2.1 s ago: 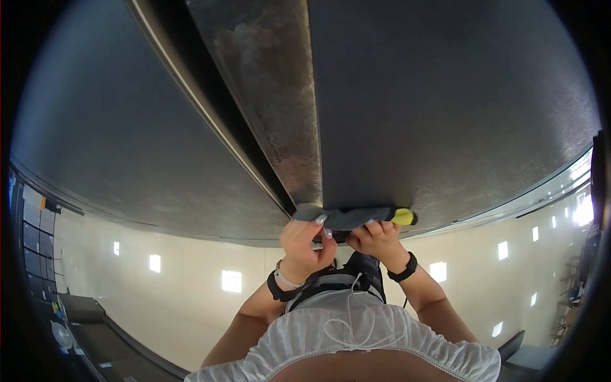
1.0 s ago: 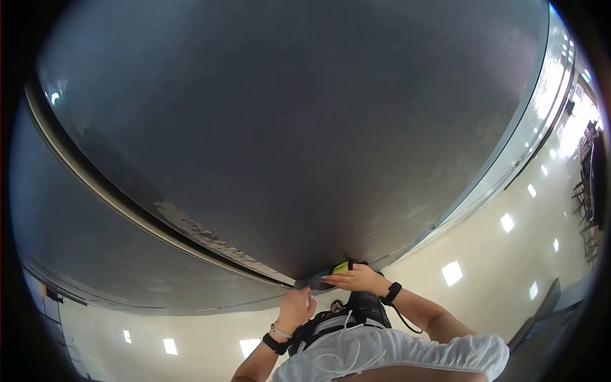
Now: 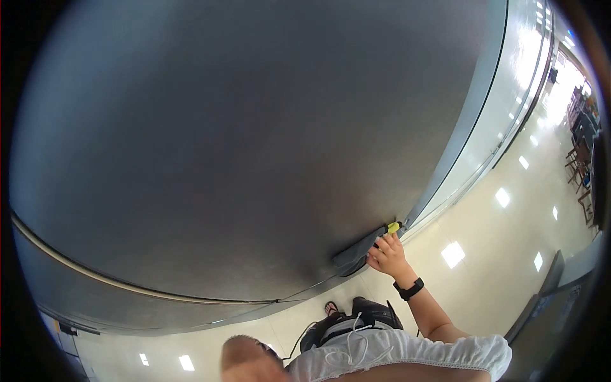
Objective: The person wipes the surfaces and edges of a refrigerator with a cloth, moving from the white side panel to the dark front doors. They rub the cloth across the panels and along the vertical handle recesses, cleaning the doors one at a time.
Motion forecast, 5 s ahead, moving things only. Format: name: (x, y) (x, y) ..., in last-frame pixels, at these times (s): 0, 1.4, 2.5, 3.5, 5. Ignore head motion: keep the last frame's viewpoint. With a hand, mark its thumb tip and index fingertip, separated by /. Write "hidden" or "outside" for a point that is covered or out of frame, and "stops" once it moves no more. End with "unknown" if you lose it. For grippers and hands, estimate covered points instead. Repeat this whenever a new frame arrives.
gray and yellow cleaning cloth: (365, 250) (365, 245) (365, 214) (374, 229) (285, 267)
left hand: (323, 351)/(336, 342) outside (325, 376)/(337, 360) (352, 263)/(353, 244) (282, 282)/(267, 276)
right hand: (368, 258)/(366, 251) (373, 248)/(367, 243) (374, 230)/(372, 208) (365, 250)/(371, 232) (292, 281)/(281, 275)

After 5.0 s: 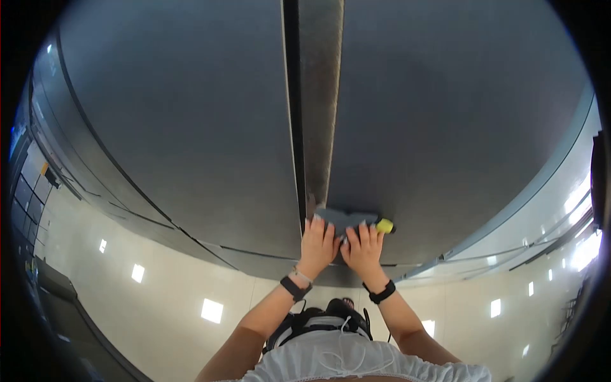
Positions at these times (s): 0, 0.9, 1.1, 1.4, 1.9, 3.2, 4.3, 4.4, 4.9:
gray and yellow cleaning cloth: (351, 223) (352, 225) (347, 236) (340, 250) (365, 229) (392, 256) (350, 177) (350, 185) (335, 233)
left hand: (337, 236)/(331, 222) (337, 239)/(334, 224) (333, 245)/(331, 235) (324, 262)/(325, 252) (347, 243)/(349, 228) (377, 269)/(394, 259) (339, 209)/(336, 180) (339, 212)/(335, 187) (331, 249)/(325, 234)
right hand: (347, 240)/(347, 227) (349, 245)/(350, 231) (344, 252)/(346, 242) (342, 268)/(341, 256) (357, 246)/(366, 235) (372, 277)/(392, 263) (348, 210)/(350, 188) (347, 214)/(348, 195) (334, 252)/(333, 238)

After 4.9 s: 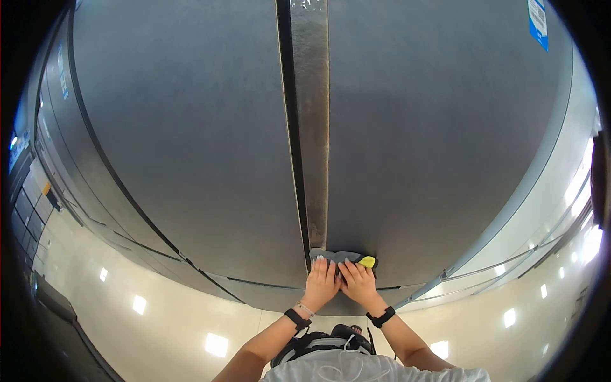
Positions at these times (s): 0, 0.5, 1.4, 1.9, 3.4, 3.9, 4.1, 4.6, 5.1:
gray and yellow cleaning cloth: (342, 260) (369, 234) (467, 232) (458, 243) (422, 280) (376, 301) (339, 303) (333, 301) (378, 301)
left hand: (338, 276)/(332, 261) (362, 256)/(358, 234) (460, 253)/(468, 234) (453, 263)/(462, 247) (415, 286)/(428, 278) (365, 304)/(376, 296) (323, 306)/(334, 297) (320, 308)/(328, 294) (368, 306)/(374, 293)
right hand: (342, 278)/(340, 265) (373, 257)/(374, 239) (457, 251)/(468, 234) (449, 265)/(461, 246) (421, 285)/(423, 287) (379, 303)/(382, 301) (344, 303)/(349, 300) (336, 303)/(340, 299) (380, 303)/(384, 301)

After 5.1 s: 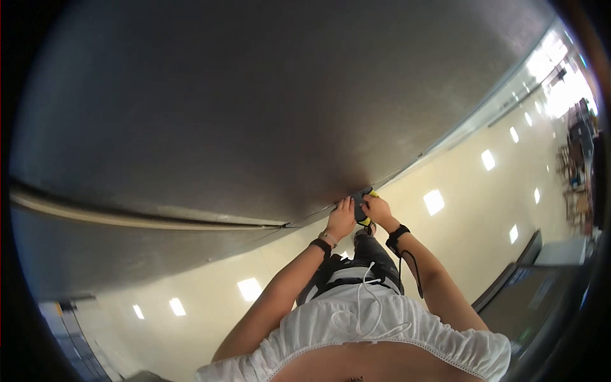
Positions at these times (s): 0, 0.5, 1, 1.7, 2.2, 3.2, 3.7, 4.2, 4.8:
gray and yellow cleaning cloth: (360, 205) (330, 220) (296, 255) (202, 229) (193, 198) (211, 236) (210, 215) (230, 223) (83, 272)
left hand: (352, 216)/(352, 199) (324, 232)/(324, 216) (280, 277)/(281, 264) (226, 260)/(212, 247) (244, 219)/(223, 191) (234, 238)/(210, 241) (232, 227)/(212, 217) (252, 234)/(229, 224) (105, 268)/(83, 270)
right hand: (363, 206)/(366, 202) (335, 225)/(339, 221) (314, 262)/(316, 257) (242, 244)/(239, 239) (228, 243)/(200, 221) (227, 260)/(207, 250) (222, 247)/(203, 230) (244, 257)/(225, 239) (102, 293)/(74, 291)

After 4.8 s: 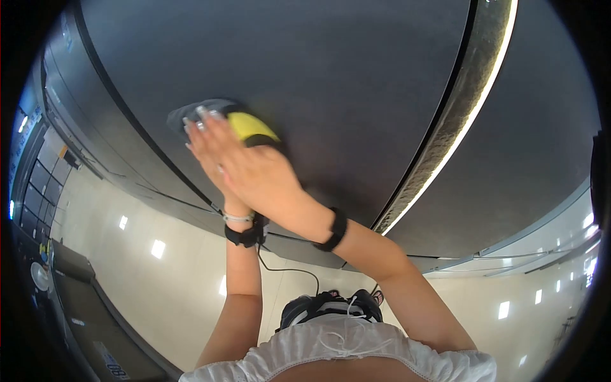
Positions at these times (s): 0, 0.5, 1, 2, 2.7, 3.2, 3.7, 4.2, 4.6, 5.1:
gray and yellow cleaning cloth: (227, 126) (253, 204) (333, 191) (381, 203) (364, 210) (272, 189) (228, 157) (252, 210) (266, 198) (328, 224)
left hand: (243, 149)/(218, 128) (305, 213)/(287, 196) (336, 206)/(316, 190) (382, 221)/(375, 203) (375, 227)/(378, 214) (283, 202)/(278, 190) (239, 174)/(228, 156) (262, 217)/(252, 208) (273, 218)/(264, 199) (329, 239)/(336, 229)
right hand: (231, 160)/(210, 124) (247, 214)/(232, 202) (345, 223)/(341, 198) (373, 243)/(391, 210) (353, 241)/(375, 218) (264, 217)/(261, 195) (221, 191)/(212, 164) (244, 229)/(236, 212) (261, 225)/(256, 204) (317, 247)/(337, 231)

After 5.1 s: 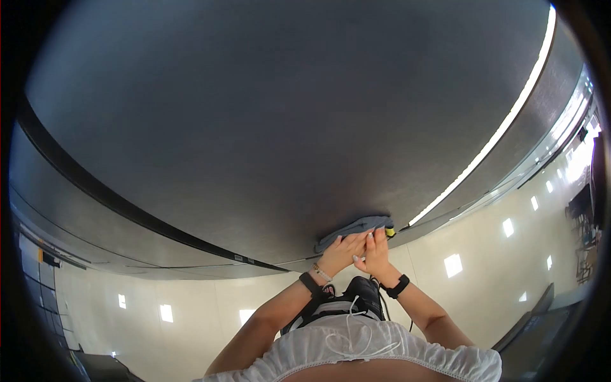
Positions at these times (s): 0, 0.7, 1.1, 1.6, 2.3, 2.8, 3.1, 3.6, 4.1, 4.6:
gray and yellow cleaning cloth: (355, 230) (416, 205) (355, 233) (253, 242) (324, 218) (355, 235) (415, 189) (401, 214) (384, 238) (396, 216)
left hand: (363, 244)/(367, 232) (421, 222)/(436, 203) (360, 252)/(367, 235) (262, 252)/(250, 242) (320, 245)/(317, 228) (342, 253)/(352, 241) (398, 216)/(411, 198) (385, 231)/(398, 220) (375, 259)/(379, 243) (387, 240)/(389, 222)
right hand: (352, 257)/(367, 233) (415, 230)/(438, 205) (352, 266)/(370, 237) (264, 268)/(250, 253) (333, 239)/(322, 225) (366, 247)/(361, 237) (423, 202)/(420, 189) (417, 224)/(412, 215) (405, 240)/(393, 234) (417, 226)/(406, 216)

